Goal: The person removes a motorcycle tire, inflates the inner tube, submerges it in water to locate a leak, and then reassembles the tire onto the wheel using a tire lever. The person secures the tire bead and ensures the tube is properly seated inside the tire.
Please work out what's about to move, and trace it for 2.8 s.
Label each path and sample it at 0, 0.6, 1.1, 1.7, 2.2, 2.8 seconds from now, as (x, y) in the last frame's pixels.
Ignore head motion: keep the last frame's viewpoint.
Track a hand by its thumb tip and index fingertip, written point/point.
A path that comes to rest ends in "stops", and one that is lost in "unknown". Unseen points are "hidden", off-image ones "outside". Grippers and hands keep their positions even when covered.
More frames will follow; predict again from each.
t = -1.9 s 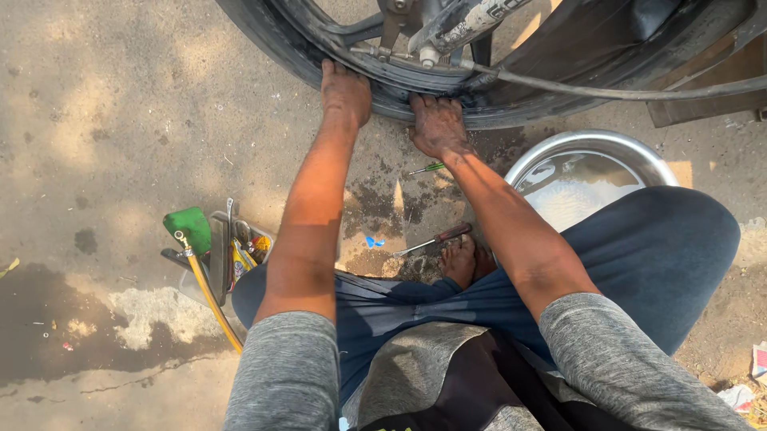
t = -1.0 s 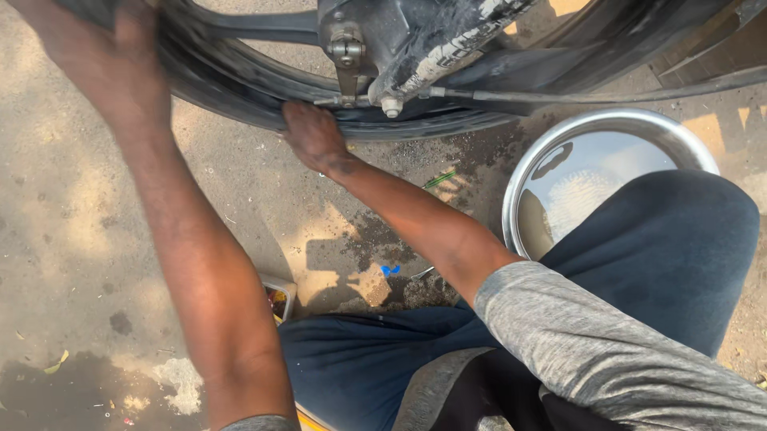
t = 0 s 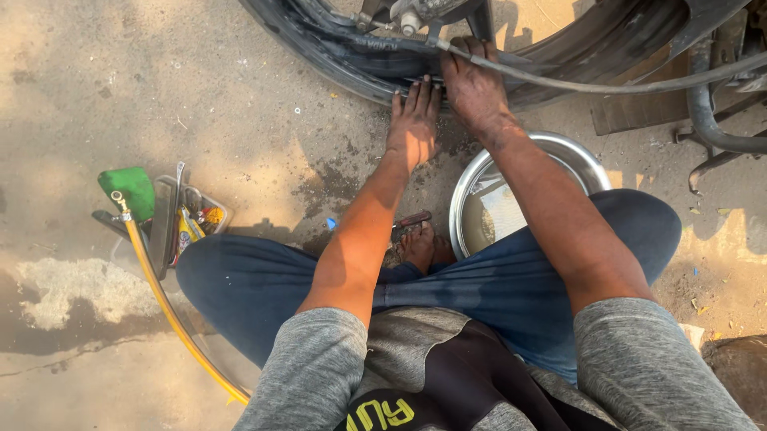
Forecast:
black motorcycle wheel with tire: (437, 57) (440, 65) (421, 61) (434, 70) (439, 77) (440, 85)
left hand: (435, 137)/(434, 80) (428, 128)/(426, 106) (421, 123)/(422, 106) (422, 113)/(427, 92) (336, 70)/(336, 58) (345, 86)/(339, 61)
right hand: (449, 74)/(446, 45) (449, 101)/(444, 97) (461, 120)/(464, 117) (441, 122)/(447, 108) (401, 136)/(406, 100) (403, 131)/(409, 108)

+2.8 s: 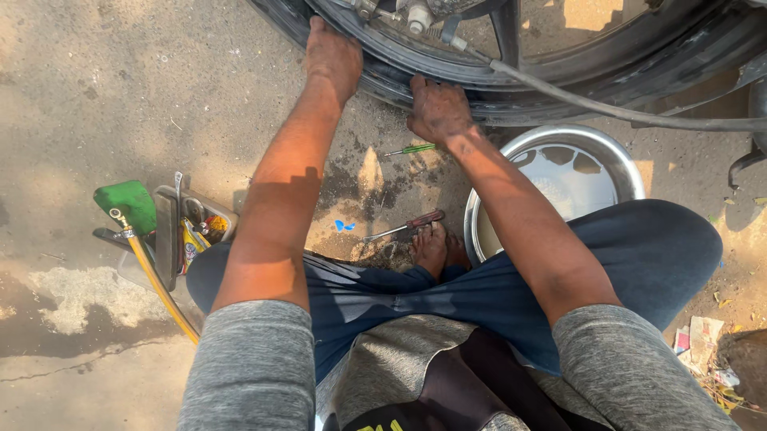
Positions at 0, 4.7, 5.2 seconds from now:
black motorcycle wheel with tire: (455, 69) hidden outside
red-handled screwdriver: (406, 226) (396, 124) (326, 46)
right hand: (414, 123)/(420, 97) (410, 121)/(404, 111) (326, 53)/(327, 25)

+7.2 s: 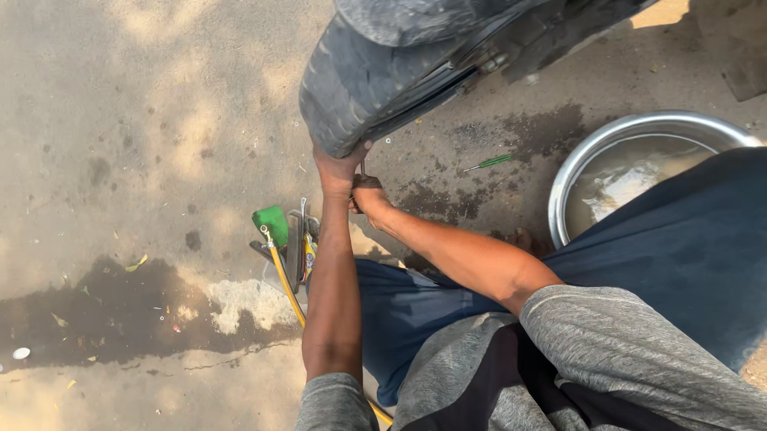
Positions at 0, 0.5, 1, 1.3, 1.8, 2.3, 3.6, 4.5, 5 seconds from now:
black motorcycle wheel with tire: (395, 78) (384, 70) (388, 81) (385, 76) (388, 72) (392, 69) (403, 81) (397, 61) (395, 67)
red-handled screwdriver: (362, 175) (353, 171) (343, 167) (420, 158) (409, 129) (332, 155) (418, 118) (335, 153) (334, 155)
left hand: (370, 138)/(321, 110) (384, 123)/(284, 11) (369, 108)/(307, 24) (363, 91)/(313, 30) (365, 88)/(313, 27) (364, 106)/(278, 28) (356, 66)/(328, 53) (360, 65)/(306, 19) (352, 60)/(290, 31)
right hand: (346, 176)/(341, 185) (298, 186)/(287, 193) (326, 189)/(341, 196) (420, 172)/(432, 170) (410, 136)/(420, 136) (292, 156)/(291, 162) (420, 139)/(431, 127) (316, 157)/(322, 155) (311, 173)/(310, 168)

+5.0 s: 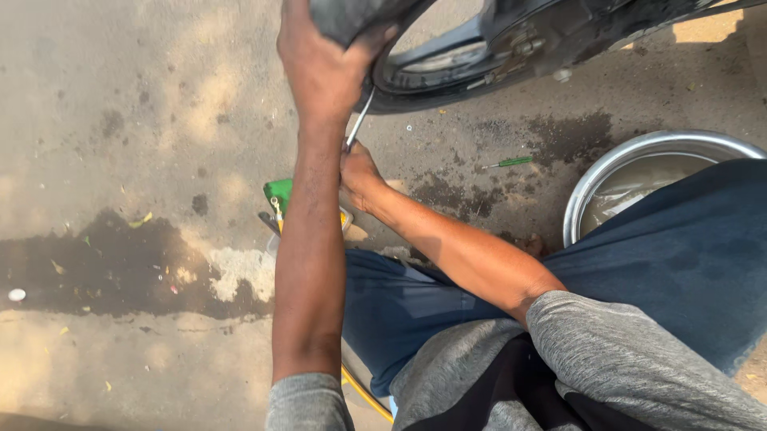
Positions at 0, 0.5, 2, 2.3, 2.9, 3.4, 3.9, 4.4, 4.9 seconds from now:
black motorcycle wheel with tire: (431, 50) hidden (460, 2) (453, 18) (493, 9) (449, 55) (414, 42) (446, 53) (450, 67)
red-handled screwdriver: (352, 136) (452, 112) hidden hidden (449, 97) (383, 139) (361, 146) (344, 139) (457, 126)
right hand: (327, 152)/(326, 147) (451, 135)/(459, 128) (353, 118)/(351, 126) (348, 123)/(349, 129) (456, 117)/(447, 93) (365, 143)/(365, 138) (342, 158)/(337, 165) (330, 161)/(325, 152) (465, 134)/(475, 139)

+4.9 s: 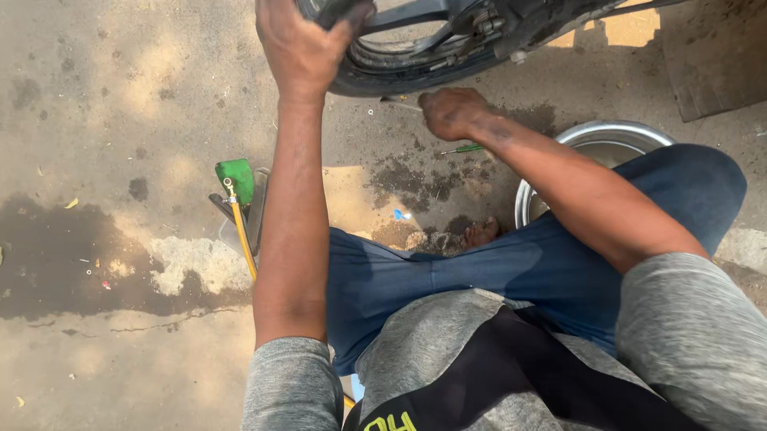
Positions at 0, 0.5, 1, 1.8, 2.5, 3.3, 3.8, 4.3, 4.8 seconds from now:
black motorcycle wheel with tire: (413, 42) (404, 37) (389, 20) outside (419, 12) (396, 39) (399, 4) outside (410, 42)
red-handled screwdriver: (417, 109) (403, 92) (350, 114) (382, 108) (412, 103) (375, 124) (365, 122) (333, 118) (373, 100)
left hand: (366, 5)/outside (362, 38)/outside (333, 55)/outside (373, 33)/outside (370, 33)/outside (362, 34)/outside (348, 56)/(298, 20) (376, 33)/outside (356, 33)/outside
right hand: (425, 117)/(434, 123) (401, 98)/(409, 100) (329, 117)/(332, 111) (312, 127)/(303, 118) (428, 112)/(420, 112) (364, 127)/(365, 115) (346, 136)/(347, 127) (316, 134)/(314, 124) (371, 122)/(369, 115)

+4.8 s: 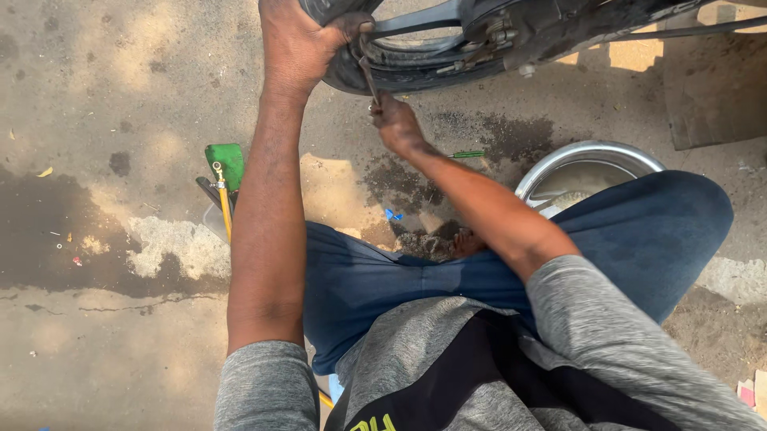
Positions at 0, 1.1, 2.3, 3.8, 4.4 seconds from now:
black motorcycle wheel with tire: (419, 42) (412, 49) (433, 7) (414, 27) (408, 31)
red-handled screwdriver: (374, 96) (363, 115) (369, 104) (305, 96) (309, 113)
left hand: (365, 27)/outside (359, 23)/(336, 14) (380, 41)/outside (356, 16)/outside (358, 8)/outside
right hand: (371, 118)/(369, 110) (353, 110)/(349, 105) (346, 121)/(350, 117) (292, 127)/(286, 141) (296, 156)/(301, 146)

